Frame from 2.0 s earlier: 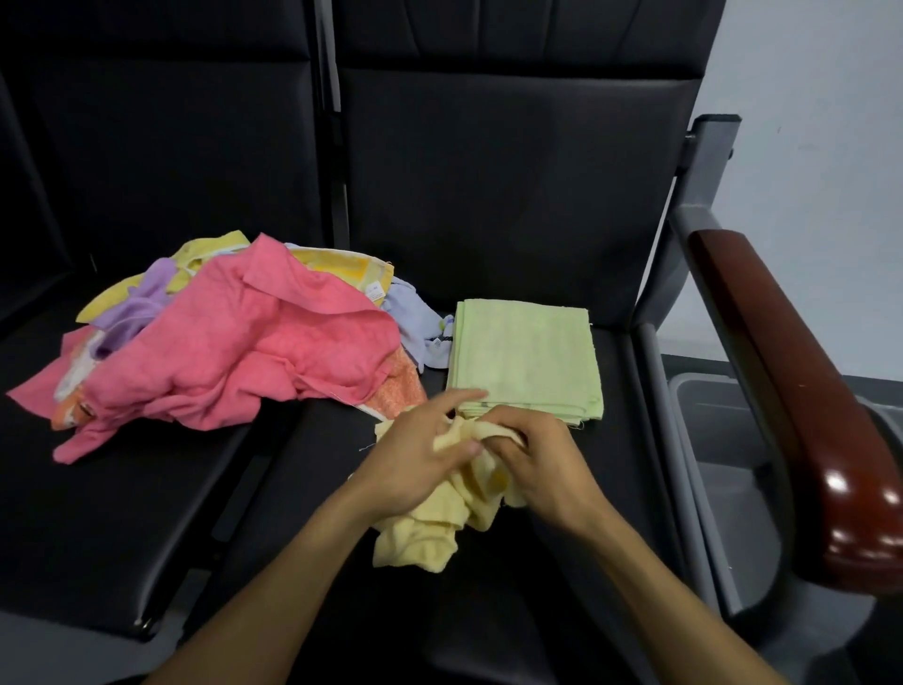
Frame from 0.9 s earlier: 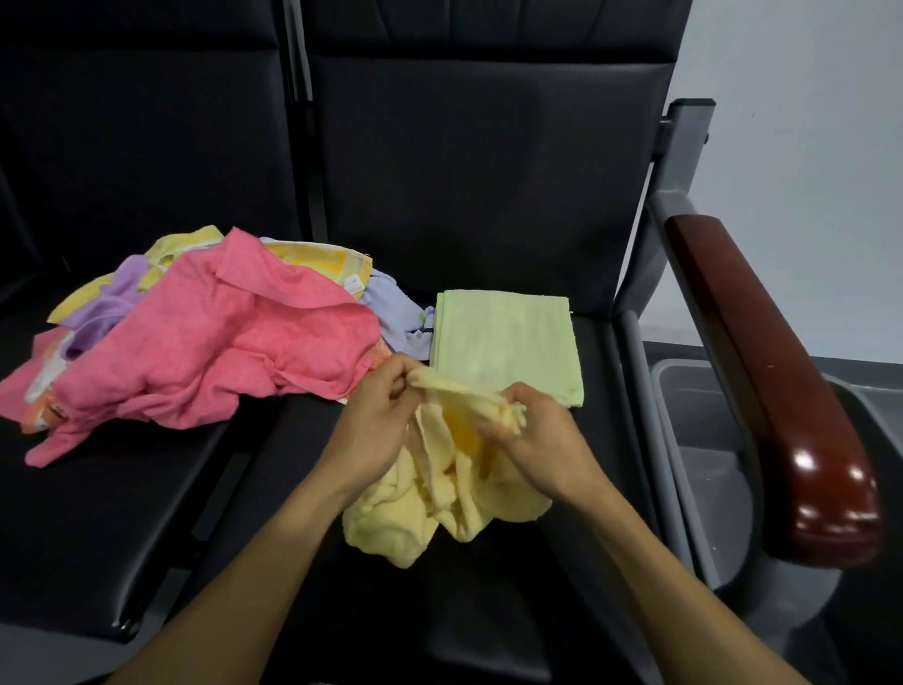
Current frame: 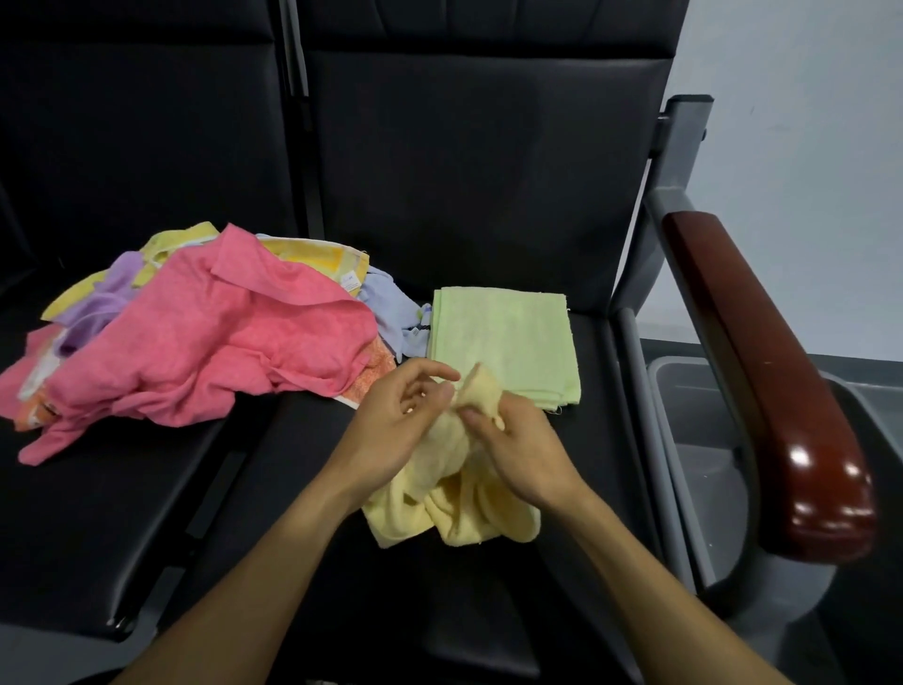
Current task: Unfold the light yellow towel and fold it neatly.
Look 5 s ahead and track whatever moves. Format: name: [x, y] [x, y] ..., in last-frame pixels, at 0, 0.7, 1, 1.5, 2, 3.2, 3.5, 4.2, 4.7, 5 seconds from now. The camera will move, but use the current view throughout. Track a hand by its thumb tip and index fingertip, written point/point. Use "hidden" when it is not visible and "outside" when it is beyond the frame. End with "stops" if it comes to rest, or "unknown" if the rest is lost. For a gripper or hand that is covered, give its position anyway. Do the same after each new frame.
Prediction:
light yellow towel: [451, 466] [451, 474] [456, 469] [452, 472] [450, 474] [421, 458] [422, 455] stops
left hand: [454, 383]/[462, 373] [447, 391]/[446, 407] [459, 403]/[460, 409] [447, 399]/[447, 404] [447, 397]/[451, 399] [387, 384]/[398, 399] [352, 388]/[363, 398] [297, 384]/[310, 390] [284, 387]/[300, 393] [279, 383]/[296, 388]
right hand: [460, 402]/[457, 418] [461, 408]/[465, 399] [486, 401]/[480, 390] [469, 414]/[458, 401] [460, 394]/[465, 406] [474, 422]/[511, 448] [492, 420]/[542, 446] [567, 418]/[591, 437] [598, 432]/[595, 439] [588, 440]/[602, 451]

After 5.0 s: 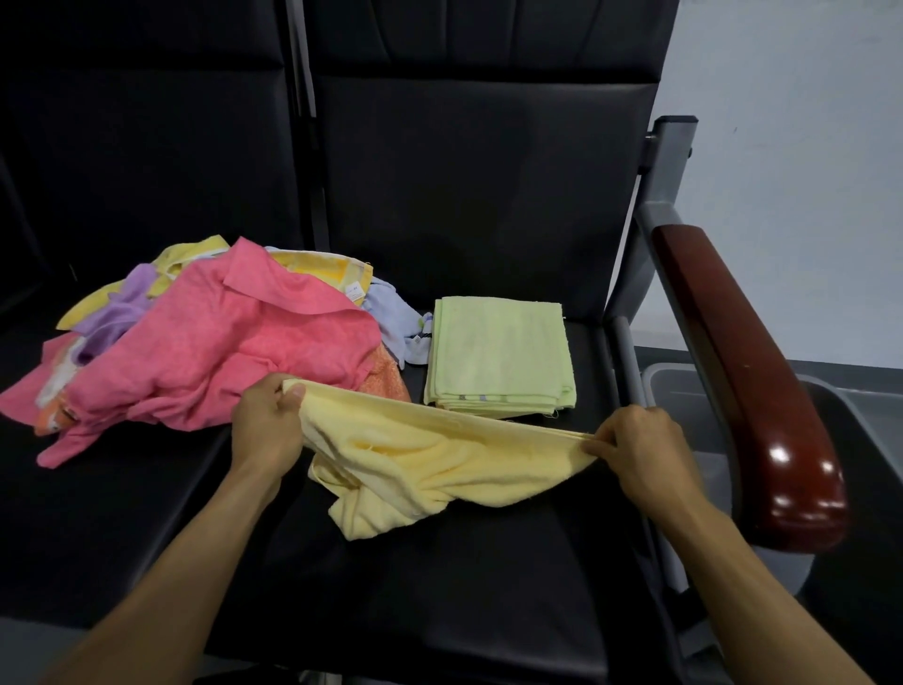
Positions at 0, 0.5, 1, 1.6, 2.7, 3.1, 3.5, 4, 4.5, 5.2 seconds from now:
light yellow towel: [423, 452] [418, 447] [426, 437] [399, 347] [451, 606] [441, 562] [447, 546] [436, 570] [438, 578] [440, 576]
left hand: [289, 388]/[305, 393] [276, 386]/[293, 385] [267, 378]/[274, 383] [30, 157]/[62, 192] outside/[44, 312] [233, 381]/[241, 391] [309, 389]/[308, 393] [411, 423]/[405, 430] [439, 439]/[428, 438] [442, 450]/[423, 444]
right hand: [583, 441]/[596, 451] [578, 426]/[581, 416] [615, 385]/[608, 394] [825, 150]/[821, 174] outside [670, 381]/[658, 396] [592, 374]/[587, 382] [470, 417]/[468, 430] [445, 437]/[437, 446] [445, 440]/[424, 460]

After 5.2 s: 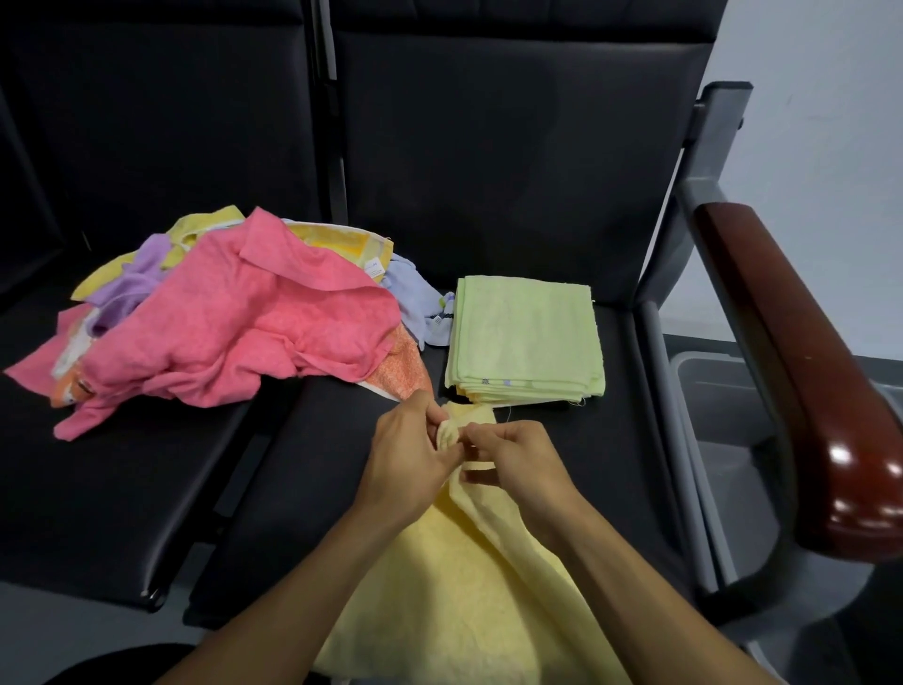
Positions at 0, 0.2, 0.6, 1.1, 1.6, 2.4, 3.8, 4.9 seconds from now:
light yellow towel: [463, 568] [463, 566] [454, 568] [444, 559] [432, 549] [444, 501] [473, 664] [449, 527]
left hand: [466, 437]/[447, 430] [441, 447]/[439, 434] [445, 449]/[443, 444] [411, 445]/[410, 437] [363, 417]/[362, 411] [330, 256]/[344, 252] [342, 353]/[366, 361] [400, 410]/[410, 412]
right hand: [469, 426]/[447, 447] [489, 432]/[475, 403] [459, 447]/[466, 428] [516, 439]/[507, 441] [490, 426]/[496, 429] [591, 271]/[607, 290] [667, 360]/[653, 380] [514, 420]/[524, 417]

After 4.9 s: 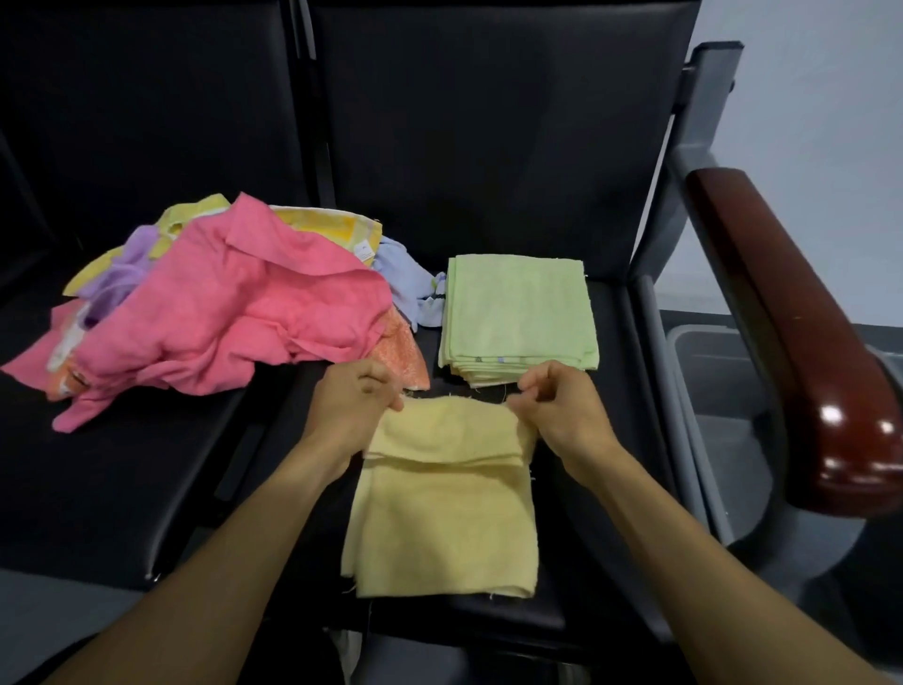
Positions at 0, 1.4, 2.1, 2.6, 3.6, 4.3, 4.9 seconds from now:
light yellow towel: [446, 501] [446, 492] [451, 503] [450, 475] [512, 326] [510, 308] [519, 307]
pink towel: [233, 304] [233, 304] [233, 304] [233, 304] [233, 304] [233, 304] [266, 301]
left hand: [394, 389]/[404, 391] [429, 429]/[431, 391] [415, 422]/[416, 401] [421, 410]/[400, 366] [469, 333]/[473, 274] [492, 292]/[481, 257] [302, 360]/[300, 326]
right hand: [508, 395]/[517, 391] [462, 437]/[465, 410] [505, 438]/[499, 402] [493, 416]/[512, 375] [583, 315]/[552, 284] [521, 296]/[532, 267] [358, 359]/[346, 334]

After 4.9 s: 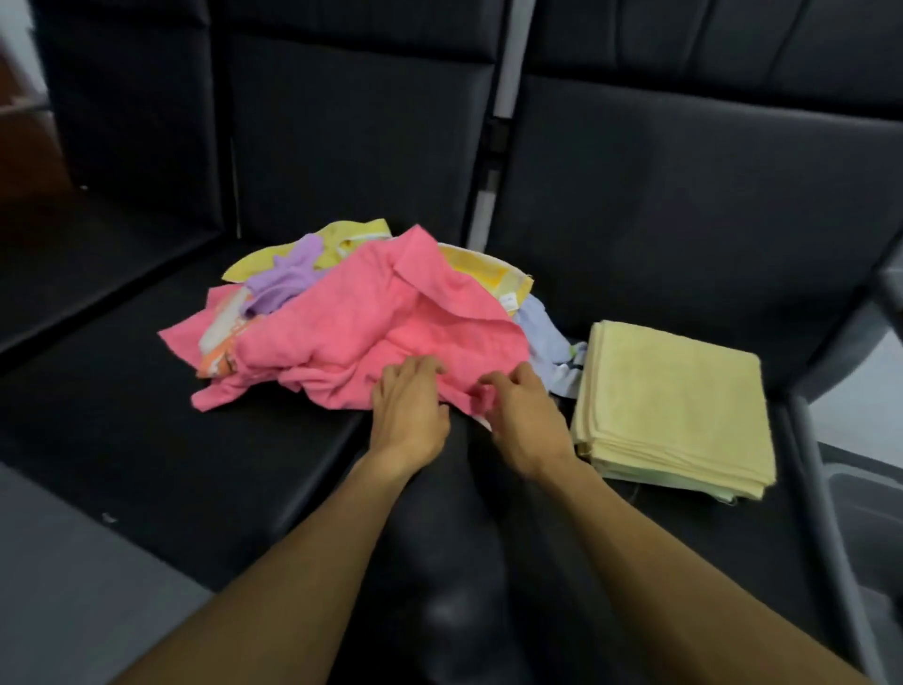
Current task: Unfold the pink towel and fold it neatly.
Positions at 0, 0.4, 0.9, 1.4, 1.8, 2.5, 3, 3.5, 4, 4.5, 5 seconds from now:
pink towel: [388, 325] [391, 324] [392, 366] [454, 420] [467, 431] [514, 474] [469, 499] [467, 440] [459, 434] [505, 440] [620, 519]
orange and white patterned towel: [223, 343] [223, 343] [223, 343] [223, 343] [223, 343] [223, 343] [395, 389] [376, 346] [324, 367] [322, 381] [322, 381]
left hand: [437, 401]/[442, 366] [441, 405]/[457, 360] [462, 368]/[469, 361] [435, 440]/[448, 402] [517, 466]/[522, 427] [502, 439]/[525, 429] [439, 428]/[392, 405] [310, 334]/[284, 311] [342, 379]/[310, 325] [508, 452]/[513, 412] [622, 470]/[616, 470]
right hand: [490, 414]/[481, 384] [470, 402]/[479, 406] [480, 396]/[485, 394] [575, 439]/[564, 441] [535, 400]/[515, 406] [523, 474]/[520, 428] [454, 498]/[459, 436] [473, 413]/[504, 404] [472, 409]/[493, 400] [530, 416]/[550, 398] [716, 519]/[742, 480]

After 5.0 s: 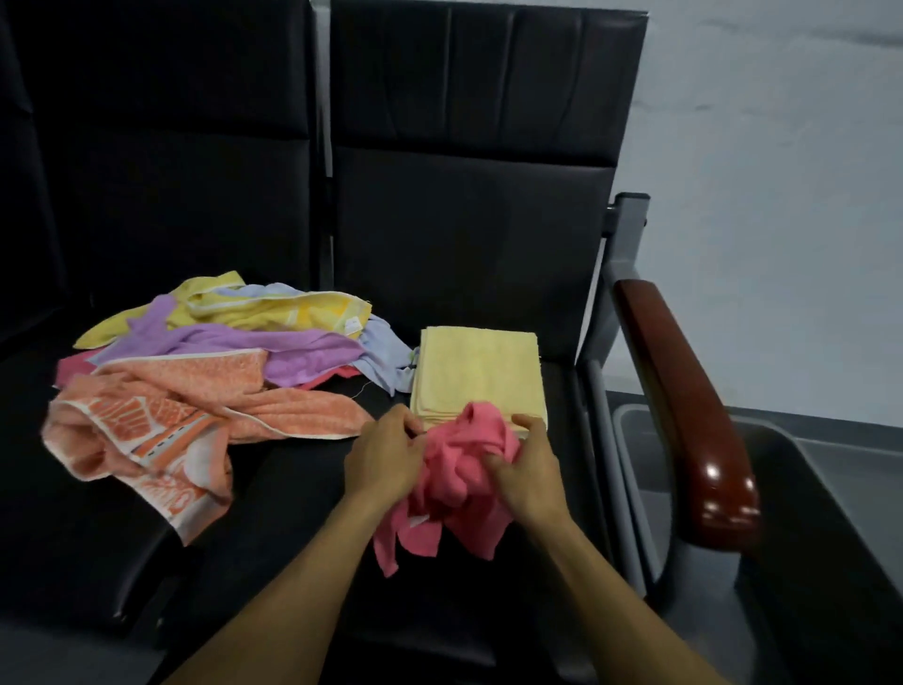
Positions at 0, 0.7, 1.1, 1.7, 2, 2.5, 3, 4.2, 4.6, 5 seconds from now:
pink towel: [459, 477] [438, 474] [440, 472] [436, 478] [448, 463] [450, 454] [447, 449] [452, 461] [441, 466] [438, 465]
left hand: [425, 430]/[420, 431] [418, 415]/[405, 425] [413, 410]/[405, 426] [430, 398]/[429, 413] [454, 444]/[453, 436] [449, 446]/[446, 425] [438, 415]/[442, 409] [438, 421]/[440, 421] [424, 410]/[426, 409] [422, 403]/[425, 396]
right hand: [486, 447]/[505, 418] [490, 417]/[471, 423] [445, 403]/[439, 414] [428, 430]/[436, 426] [464, 391]/[463, 416] [464, 401]/[453, 400] [451, 409]/[449, 417] [466, 399]/[463, 415] [451, 410]/[458, 423] [471, 413]/[463, 401]

